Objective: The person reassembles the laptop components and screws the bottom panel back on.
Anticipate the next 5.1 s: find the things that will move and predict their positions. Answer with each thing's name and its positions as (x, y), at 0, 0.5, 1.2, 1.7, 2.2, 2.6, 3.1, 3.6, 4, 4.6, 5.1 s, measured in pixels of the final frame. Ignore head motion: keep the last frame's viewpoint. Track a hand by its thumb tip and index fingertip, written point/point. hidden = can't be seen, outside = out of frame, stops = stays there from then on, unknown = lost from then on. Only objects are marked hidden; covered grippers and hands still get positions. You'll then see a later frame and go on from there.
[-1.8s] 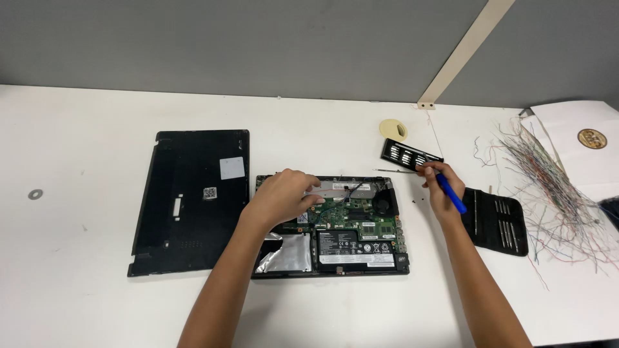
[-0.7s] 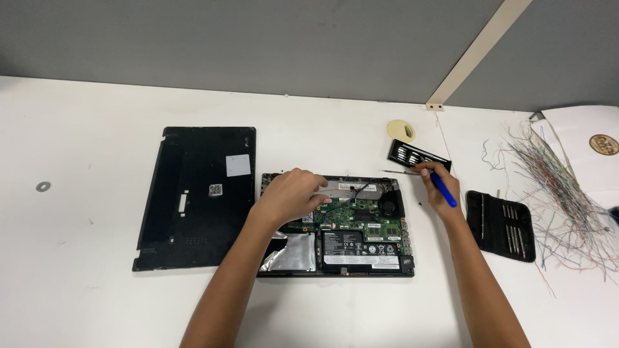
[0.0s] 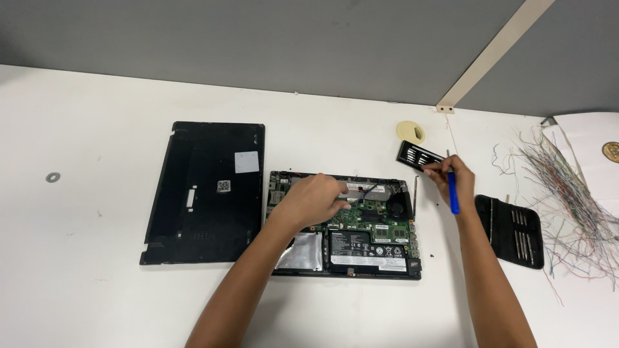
blue-handled screwdriver: (452, 184) (438, 187) (409, 210) (425, 204) (422, 214) (424, 209) (425, 206) (442, 179) (436, 167) (423, 170) (426, 167)
left hand: (348, 208)/(341, 197) (348, 211)/(340, 202) (374, 186)/(375, 182) (363, 180)/(368, 183) (357, 169)/(363, 174) (357, 169)/(365, 173) (357, 169)/(364, 173) (367, 183)/(374, 187) (368, 184)/(374, 188) (357, 176)/(362, 179) (352, 169)/(363, 172)
right hand: (431, 170)/(442, 171) (422, 176)/(434, 178) (384, 179)/(405, 189) (395, 179)/(411, 181) (383, 191)/(382, 181) (383, 186)/(382, 179) (382, 184)/(382, 178) (391, 183)/(389, 176) (388, 179)/(385, 176) (411, 168)/(418, 163) (422, 160)/(424, 158)

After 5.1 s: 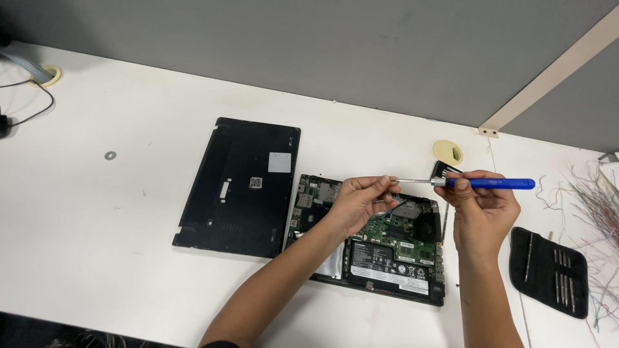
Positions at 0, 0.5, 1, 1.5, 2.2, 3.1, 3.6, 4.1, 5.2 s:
blue-handled screwdriver: (464, 183) (455, 186) (367, 173) (340, 167) (338, 168) (340, 162) (334, 156) (322, 160) (320, 159)
tiny black screw: (396, 180) (387, 184) (324, 185) hidden hidden hidden hidden hidden hidden
left hand: (386, 178)/(397, 183) (327, 138)/(332, 137) (296, 169)/(296, 165) (291, 167)/(290, 159) (294, 166)/(293, 159) (343, 159)/(343, 141) (331, 151)/(347, 141) (320, 150)/(334, 143) (319, 150)/(329, 139)
right hand: (460, 176)/(463, 174) (449, 179)/(453, 176) (357, 175)/(363, 165) (330, 170)/(335, 161) (328, 171)/(332, 163) (327, 173)/(335, 170) (329, 171)/(327, 163) (324, 171)/(320, 159) (315, 177)/(319, 166)

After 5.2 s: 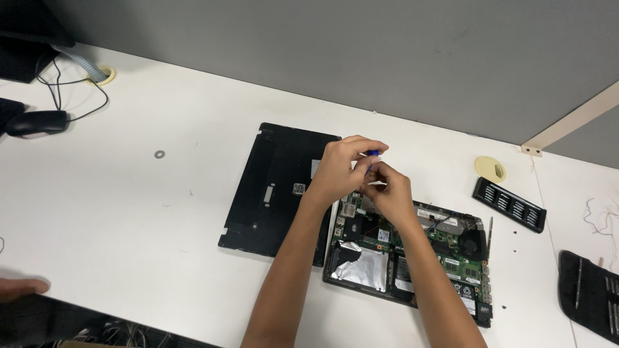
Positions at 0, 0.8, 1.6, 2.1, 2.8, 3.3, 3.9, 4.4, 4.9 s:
blue-handled screwdriver: (369, 166) (367, 168) (368, 166) (369, 167) (371, 165) (401, 158) (505, 216) (517, 226) (465, 219)
left hand: (374, 157)/(385, 147) (373, 157)/(388, 142) (371, 158)/(392, 134) (382, 163)/(385, 135) (379, 160)/(384, 138) (395, 163)/(404, 145) (431, 194)/(440, 188) (400, 187)/(399, 177) (291, 190)/(245, 191)
right hand: (360, 184)/(364, 174) (360, 186)/(360, 177) (361, 186)/(361, 174) (361, 187)/(361, 178) (363, 182)/(365, 171) (388, 172)/(391, 164) (491, 219)/(498, 212) (504, 231)/(502, 226) (459, 226)/(451, 226)

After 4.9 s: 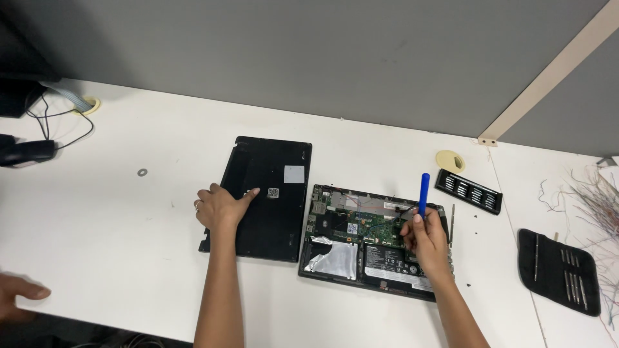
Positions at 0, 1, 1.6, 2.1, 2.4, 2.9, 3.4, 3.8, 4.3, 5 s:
black laptop bottom panel: (258, 198) (254, 175) (352, 183) (373, 178) (380, 199) (387, 212) (392, 220) (386, 231) (385, 234) (381, 237)
blue-handled screwdriver: (422, 208) (424, 207) (441, 211) (479, 220) (497, 220) (505, 208) (504, 224) (488, 225) (482, 225) (477, 226)
left hand: (261, 195)/(219, 199) (219, 170)/(223, 190) (314, 181)/(318, 188) (339, 188)/(336, 187) (271, 183)/(316, 187) (315, 198)/(314, 190) (319, 218)/(318, 205) (313, 229)/(307, 211) (316, 231)/(304, 214) (312, 237)/(302, 220)
right hand: (416, 214)/(411, 215) (419, 217)/(413, 219) (432, 213)/(420, 221) (449, 210)/(468, 213) (464, 210)/(484, 213) (466, 197)/(488, 206) (465, 219)/(488, 225) (455, 225)/(473, 229) (451, 228)/(464, 234) (440, 233)/(462, 236)

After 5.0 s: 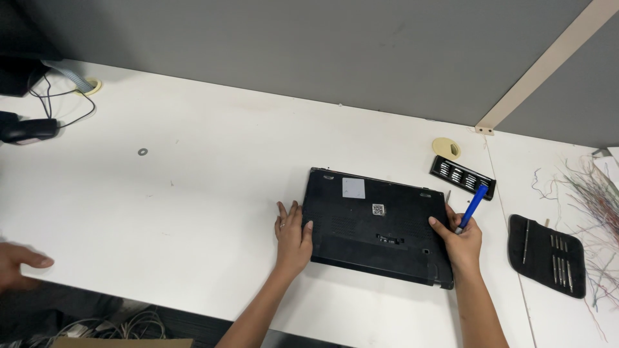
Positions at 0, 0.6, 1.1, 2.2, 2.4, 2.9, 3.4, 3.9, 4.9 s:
black laptop bottom panel: (376, 224) (377, 222) (375, 221) (384, 237) (392, 272) (391, 225) (384, 205) (379, 213) (376, 216)
blue-handled screwdriver: (468, 214) (469, 214) (465, 211) (493, 201) (452, 178) (504, 188) (501, 236) (485, 214) (476, 209)
left hand: (309, 222)/(299, 205) (311, 223)/(297, 204) (310, 223)/(297, 204) (315, 192)/(322, 172) (342, 199)/(357, 182) (308, 162)/(340, 172) (310, 185)/(304, 174) (318, 175)/(321, 160) (318, 179)/(311, 165)
right hand: (432, 220)/(454, 223) (433, 219)/(453, 221) (430, 217)/(449, 219) (467, 202)/(477, 216) (427, 187)/(443, 187) (471, 186)/(490, 189) (470, 222)/(485, 234) (450, 218)/(470, 226) (447, 219)/(462, 225)

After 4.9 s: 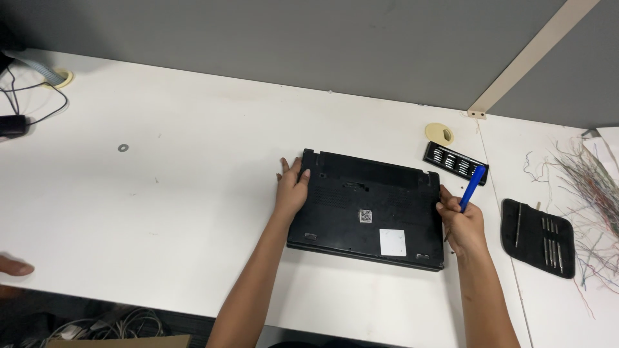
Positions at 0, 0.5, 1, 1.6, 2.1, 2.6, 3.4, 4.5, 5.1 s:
blue-handled screwdriver: (467, 196) (461, 196) (456, 199) (450, 200) (455, 204) (463, 203) (454, 199) (454, 191) (440, 194)
left hand: (308, 171)/(301, 157) (307, 174)/(300, 159) (311, 176)/(298, 157) (319, 179)/(298, 156) (316, 168)/(310, 161) (302, 161)/(299, 156) (308, 167)/(305, 154) (319, 171)/(310, 160) (326, 181)/(313, 156)
right hand: (439, 208)/(454, 213) (434, 207)/(448, 212) (430, 211)/(446, 218) (426, 206)/(441, 220) (425, 208)/(445, 223) (437, 206)/(447, 217) (432, 207)/(436, 192) (422, 194)/(431, 202) (425, 193)/(434, 201)

